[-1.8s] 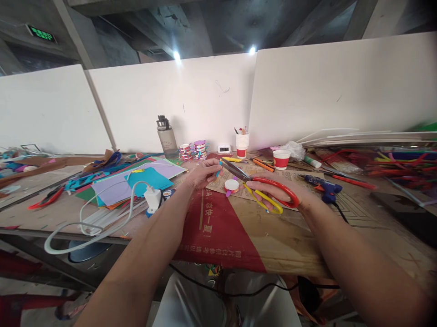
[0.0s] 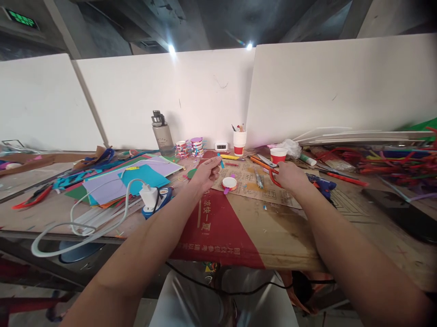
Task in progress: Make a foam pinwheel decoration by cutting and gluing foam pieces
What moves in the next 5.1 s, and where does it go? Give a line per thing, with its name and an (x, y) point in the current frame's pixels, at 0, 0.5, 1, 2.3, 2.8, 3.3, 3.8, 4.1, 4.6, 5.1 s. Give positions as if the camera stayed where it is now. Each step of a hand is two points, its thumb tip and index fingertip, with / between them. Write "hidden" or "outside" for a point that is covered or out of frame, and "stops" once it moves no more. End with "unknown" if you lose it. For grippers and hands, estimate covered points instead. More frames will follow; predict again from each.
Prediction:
red and yellow scissors: (269, 170) (270, 172) (273, 177) (253, 178) (255, 178) (255, 179) (256, 179) (254, 176) (270, 171) (274, 174)
small blue foam strip: (222, 164) (225, 164) (231, 170) (221, 169) (221, 169) (221, 169) (221, 169) (219, 166) (224, 164) (228, 166)
left hand: (224, 158)/(218, 162) (228, 157)/(222, 160) (237, 165)/(230, 168) (229, 163)/(223, 166) (229, 163)/(223, 167) (229, 165)/(223, 167) (228, 165)/(221, 167) (225, 162)/(220, 164) (228, 159)/(223, 160) (232, 160)/(225, 164)
right hand: (272, 172)/(278, 171) (275, 173)/(277, 171) (279, 178)/(279, 176) (243, 181)/(250, 188) (243, 183)/(250, 189) (243, 184)/(251, 189) (246, 182)/(255, 189) (246, 179)/(253, 185) (271, 171)/(276, 171) (281, 174)/(281, 172)

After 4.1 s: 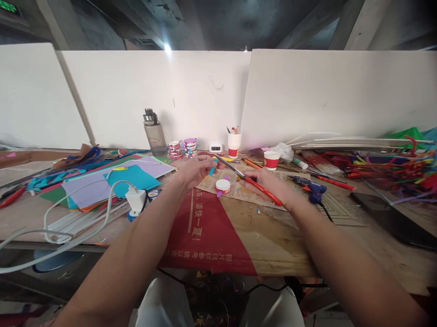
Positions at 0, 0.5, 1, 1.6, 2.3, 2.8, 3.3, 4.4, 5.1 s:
red and yellow scissors: (249, 180) (264, 174) (268, 177) (259, 181) (251, 167) (238, 183) (253, 164) (247, 170) (245, 173)
small blue foam strip: (212, 169) (218, 167) (222, 169) (222, 169) (212, 162) (206, 155) (229, 175) (233, 173) (219, 161)
left hand: (220, 165)/(214, 167) (222, 161)/(217, 163) (226, 163)/(219, 166) (228, 164)/(218, 168) (214, 154)/(208, 157) (207, 149)/(203, 153) (236, 174)/(233, 177) (236, 174)/(232, 179) (223, 160)/(218, 163)
right hand: (240, 183)/(247, 189) (265, 174)/(270, 175) (275, 177)/(275, 176) (259, 184)/(263, 180) (241, 176)/(240, 169) (229, 187)/(232, 188) (236, 174)/(241, 159) (235, 180)/(236, 169) (232, 179)/(238, 177)

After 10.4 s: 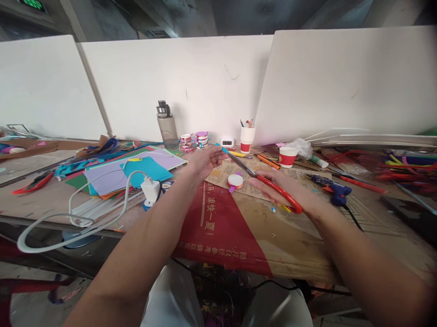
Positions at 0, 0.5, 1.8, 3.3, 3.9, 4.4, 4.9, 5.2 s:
red and yellow scissors: (260, 179) (261, 179) (261, 181) (290, 176) stops
small blue foam strip: (223, 149) (223, 149) (221, 156) (245, 168) (248, 169) (247, 174) (247, 193) (247, 195)
left hand: (221, 148)/(220, 149) (221, 148)/(221, 149) (223, 153)/(219, 157) (247, 162)/(241, 171) (251, 166)/(247, 171) (244, 161)/(241, 172) (233, 181)/(231, 182) (233, 181)/(232, 174)
right hand: (248, 183)/(261, 191) (247, 181)/(261, 191) (250, 187)/(249, 189) (243, 172)/(241, 172) (253, 170)/(253, 176) (252, 174)/(251, 180) (253, 192)/(253, 197) (253, 194)/(253, 198)

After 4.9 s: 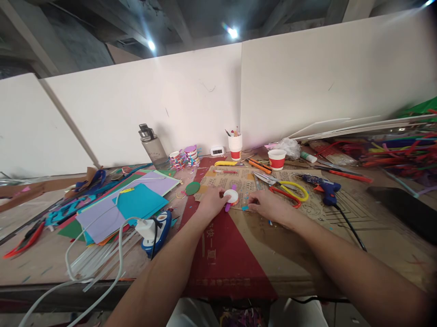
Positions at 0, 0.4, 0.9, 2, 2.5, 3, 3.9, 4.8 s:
short paper cup with purple foam tabs: (231, 197) (232, 197) (224, 190) (226, 196) (226, 195) (232, 196) stops
left hand: (229, 197)/(228, 197) (230, 198)/(227, 190) (223, 189)/(224, 183) (230, 189)/(230, 186) (228, 186)/(227, 183) (233, 180)/(230, 182) (239, 182)/(235, 181) (239, 182)/(236, 182)
right hand: (251, 206)/(251, 211) (251, 207)/(251, 212) (265, 179)/(262, 183) (256, 179)/(255, 180) (248, 164)/(249, 171) (242, 173)/(245, 172) (238, 185)/(237, 184) (238, 185)/(236, 185)

